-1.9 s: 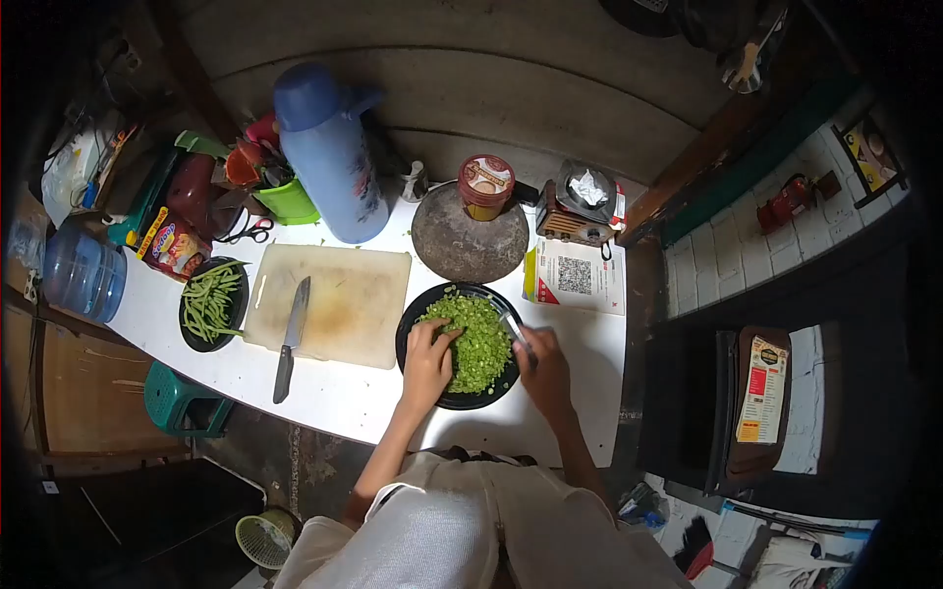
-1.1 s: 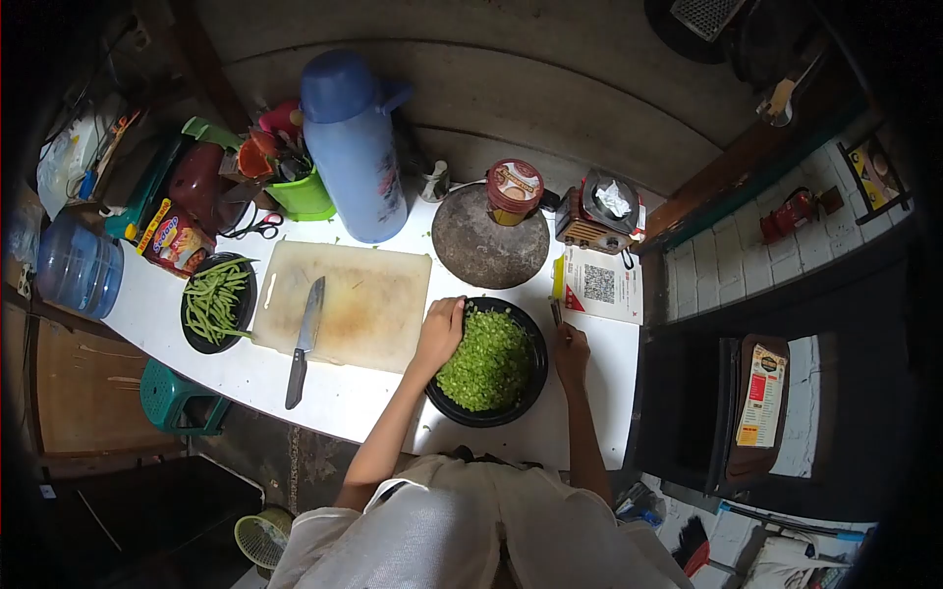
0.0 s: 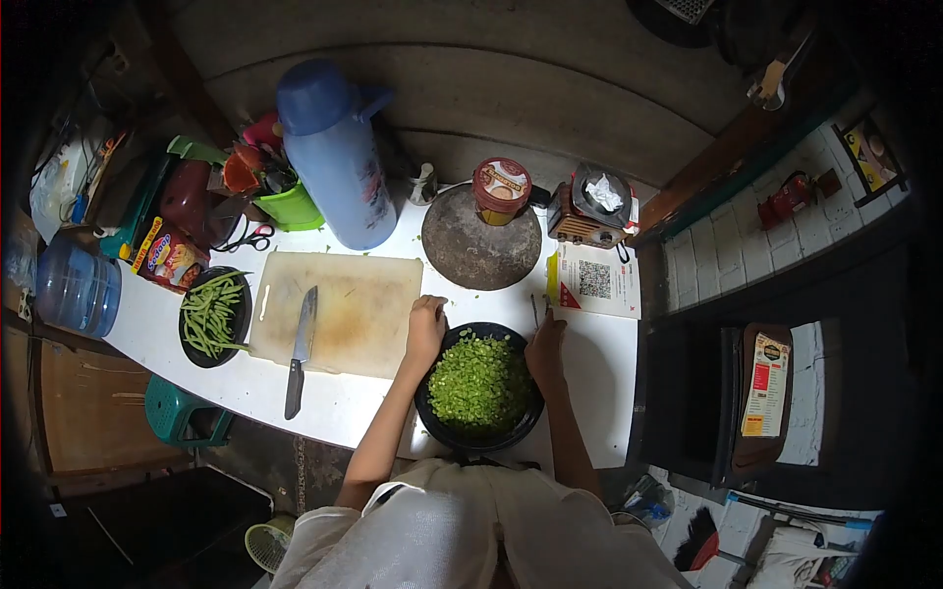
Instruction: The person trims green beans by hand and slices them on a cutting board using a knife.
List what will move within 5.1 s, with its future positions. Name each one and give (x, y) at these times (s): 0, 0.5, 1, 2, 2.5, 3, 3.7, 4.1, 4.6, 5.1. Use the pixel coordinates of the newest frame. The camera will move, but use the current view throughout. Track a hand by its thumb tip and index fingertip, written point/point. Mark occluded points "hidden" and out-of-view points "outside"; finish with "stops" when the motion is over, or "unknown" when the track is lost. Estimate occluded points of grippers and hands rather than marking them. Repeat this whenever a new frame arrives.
black plate of chopped green beans: (479, 386) (479, 386) (479, 386) (479, 386) (479, 386) (479, 386) (479, 386) (479, 386) (478, 379) (470, 349)
small metal tongs: (541, 312) (520, 317) (524, 312) (522, 313) (518, 313) (523, 328) (516, 396) (542, 409) (539, 408) (529, 405)
left hand: (440, 314)/(445, 303) (447, 308)/(448, 294) (454, 311)/(455, 303) (465, 345)/(471, 334) (466, 343)/(472, 335) (471, 352)/(474, 329) (443, 328)/(444, 316) (418, 323)/(426, 314) (417, 342)/(419, 340) (384, 355)/(390, 348)
right hand: (539, 336)/(553, 307) (531, 331)/(528, 308) (527, 328)/(528, 299) (521, 328)/(524, 300) (519, 322)/(519, 305) (529, 338)/(527, 321) (516, 411)/(514, 381) (544, 427)/(550, 423) (534, 419)/(526, 428) (523, 419)/(521, 414)

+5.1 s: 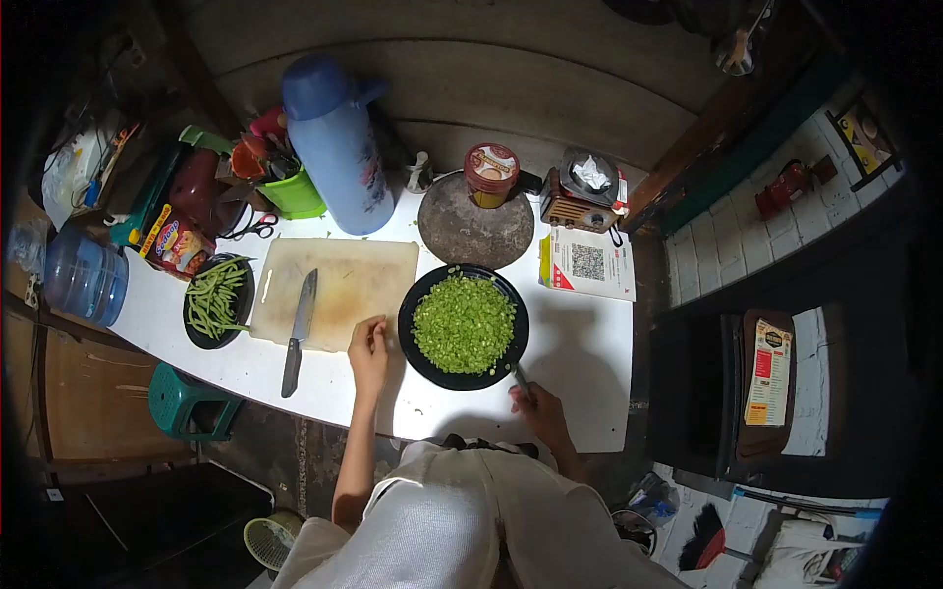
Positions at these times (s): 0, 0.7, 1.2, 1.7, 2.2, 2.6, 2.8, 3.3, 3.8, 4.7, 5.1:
small metal tongs: (522, 381) (512, 408) (543, 399) (577, 392) (528, 370) (509, 363) (485, 366) (382, 312) (373, 297) (371, 310) (371, 310)
left hand: (378, 329)/(384, 323) (420, 409)/(414, 389) (521, 436)/(535, 416) (522, 462)/(537, 438) (534, 458)/(546, 446) (494, 455)/(510, 446) (409, 396)/(420, 386) (347, 354)/(345, 323) (347, 363)/(345, 336) (203, 332)/(209, 332) (180, 314)/(179, 299)
right hand: (516, 395)/(515, 391) (512, 421)/(506, 416) (540, 408)/(534, 400) (572, 402)/(566, 398) (528, 384)/(528, 373) (502, 373)/(509, 367) (480, 378)/(490, 371) (382, 340)/(393, 306) (373, 323)/(389, 299) (284, 364)/(291, 364) (216, 326)/(215, 316)

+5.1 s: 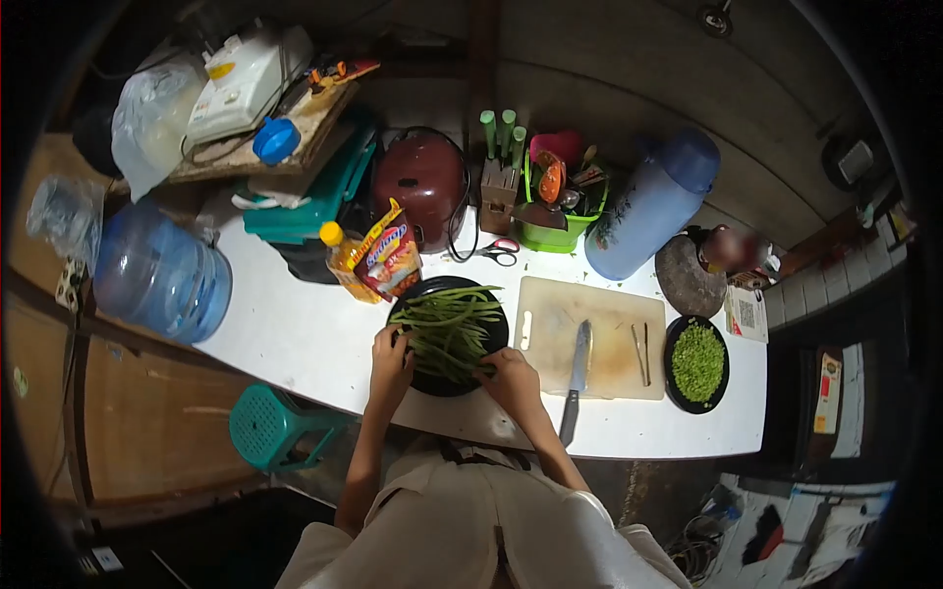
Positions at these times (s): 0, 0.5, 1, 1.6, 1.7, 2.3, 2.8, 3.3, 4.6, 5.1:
kitchen knife with dark handle: (576, 381) (576, 381) (576, 381) (580, 368) (580, 374) (612, 373) (605, 365) (591, 349) (609, 377) (608, 375)
long green bean: hidden hidden hidden (435, 292) (474, 308) (596, 353) (601, 349) (608, 347) (611, 344) (614, 342)
left hand: (410, 354)/(412, 333) (417, 335)/(420, 320) (413, 329)/(411, 320) (410, 301)/(412, 296) (441, 317)/(441, 313) (585, 373)/(577, 369) (607, 349)/(606, 344) (611, 353)/(613, 348) (615, 346)/(613, 343) (618, 343)/(616, 340)
right hand: (488, 372)/(490, 360) (471, 341)/(471, 327) (461, 339)/(463, 331) (547, 377)/(560, 368) (556, 395)/(578, 384) (622, 393)/(626, 392) (621, 390)/(626, 383) (613, 381)/(615, 368) (632, 397)/(635, 394) (634, 397)/(636, 394)

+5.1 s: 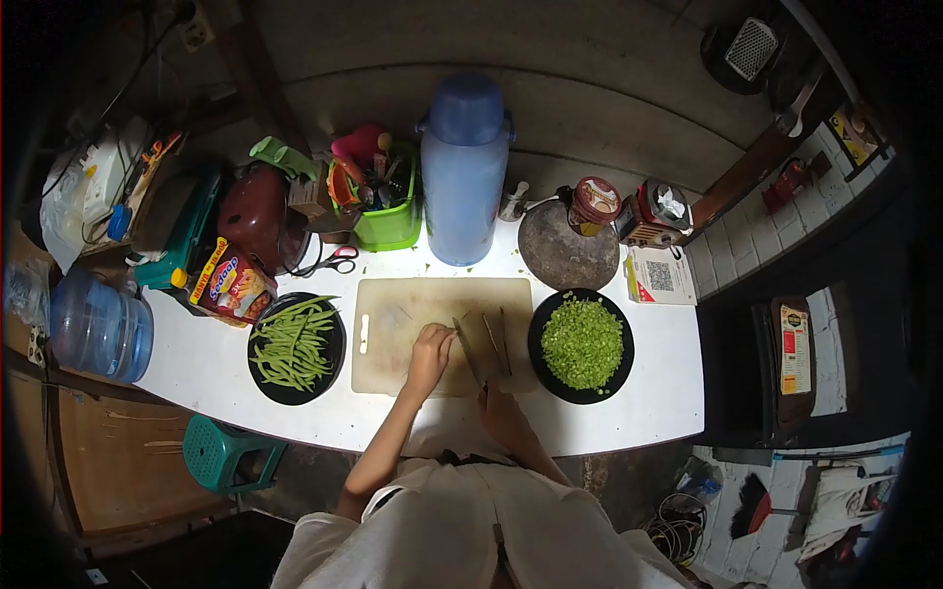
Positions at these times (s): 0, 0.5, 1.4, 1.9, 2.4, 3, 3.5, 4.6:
kitchen knife with dark handle: (473, 370) (473, 359) (474, 361) (464, 370) (449, 344) (494, 364) (503, 361) (468, 373)
long green bean: (448, 334) (427, 329) (425, 323) (398, 340) stops
left hand: (452, 335)/(451, 332) (408, 319)/(404, 308) (440, 326)/(440, 318) (435, 340)/(436, 336) (437, 341)/(435, 334) (447, 344)/(444, 334) (450, 324)/(452, 312) (439, 346)/(439, 340)
right hand: (481, 393)/(488, 389) (477, 382)/(486, 380) (472, 380)/(483, 377) (469, 397)/(479, 381) (452, 367)/(462, 357) (497, 394)/(506, 391) (507, 393)/(517, 389) (471, 400)/(483, 393)

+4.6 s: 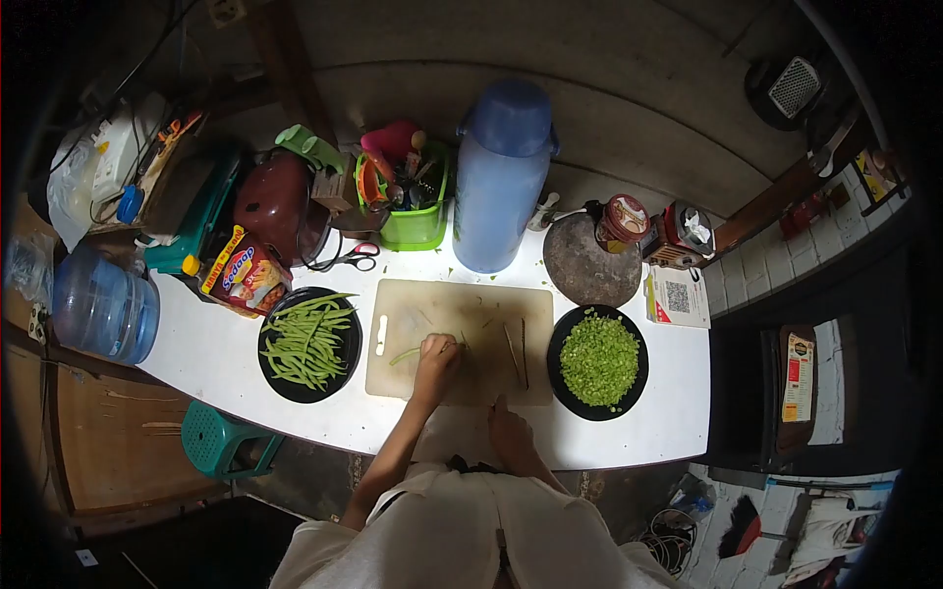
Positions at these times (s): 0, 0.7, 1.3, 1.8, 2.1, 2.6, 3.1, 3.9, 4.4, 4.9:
kitchen knife with dark handle: (486, 383) (488, 387) (475, 372) (489, 385) (487, 384) (473, 365) (490, 379) (459, 355) (453, 377) (454, 379)
long green bean: (424, 349) (423, 349) (422, 349) (424, 350) (422, 350) (421, 350) (423, 350) (438, 343) (429, 321) (452, 327)
left hand: (459, 355)/(460, 349) (460, 354)/(460, 348) (455, 354)/(458, 348) (458, 353)/(457, 347) (457, 352)/(457, 347) (456, 353)/(456, 348) (458, 355)/(458, 346) (453, 365)/(450, 354) (463, 379)/(451, 363) (468, 386)/(460, 373)
right hand: (488, 411)/(499, 404) (493, 417)/(504, 413) (482, 403)/(491, 397) (491, 414)/(502, 410) (487, 415)/(499, 407) (479, 394)/(490, 388) (497, 406)/(505, 405) (481, 395)/(491, 356) (468, 409)/(477, 365) (470, 413)/(478, 371)

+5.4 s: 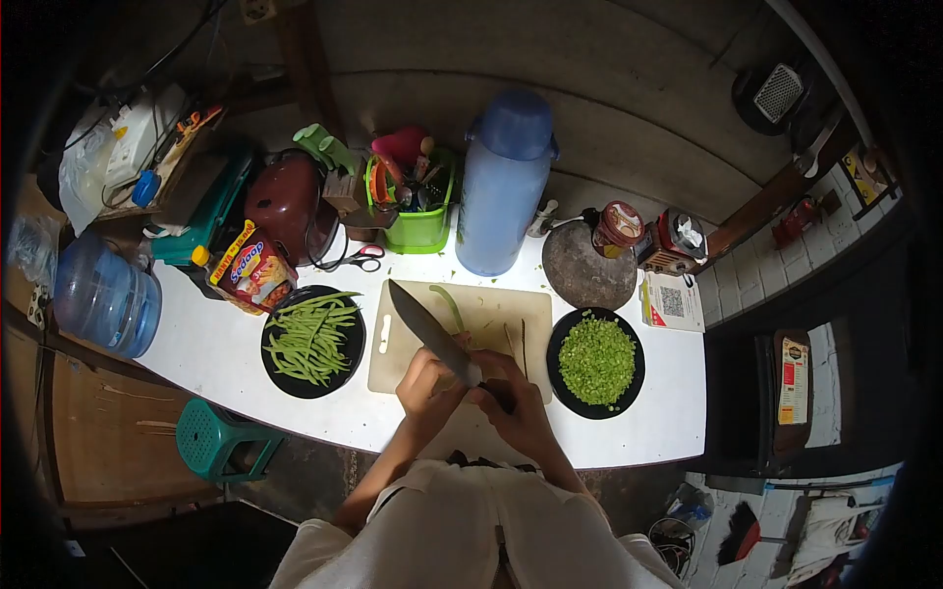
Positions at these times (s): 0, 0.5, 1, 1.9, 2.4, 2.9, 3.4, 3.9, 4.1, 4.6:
kitchen knife with dark handle: (457, 359) (452, 350) (483, 336) (520, 284) (483, 382) (475, 383) (465, 385) (466, 374) (478, 389) (470, 391)
long green bean: (455, 312) (446, 309) (475, 328) (410, 346) stops
left hand: (474, 373)/(461, 363) (469, 367)/(455, 367) (470, 376)/(458, 370) (446, 362)/(450, 352) (449, 355)/(452, 346) stops
right hand: (472, 394)/(478, 355) (470, 387)/(472, 353) (496, 359)/(487, 339) (525, 305)/(526, 288) (487, 398)/(491, 389) (483, 409)/(489, 407) (466, 417)/(478, 404) (468, 406)/(478, 386) (480, 416)/(492, 400) (470, 413)/(479, 406)

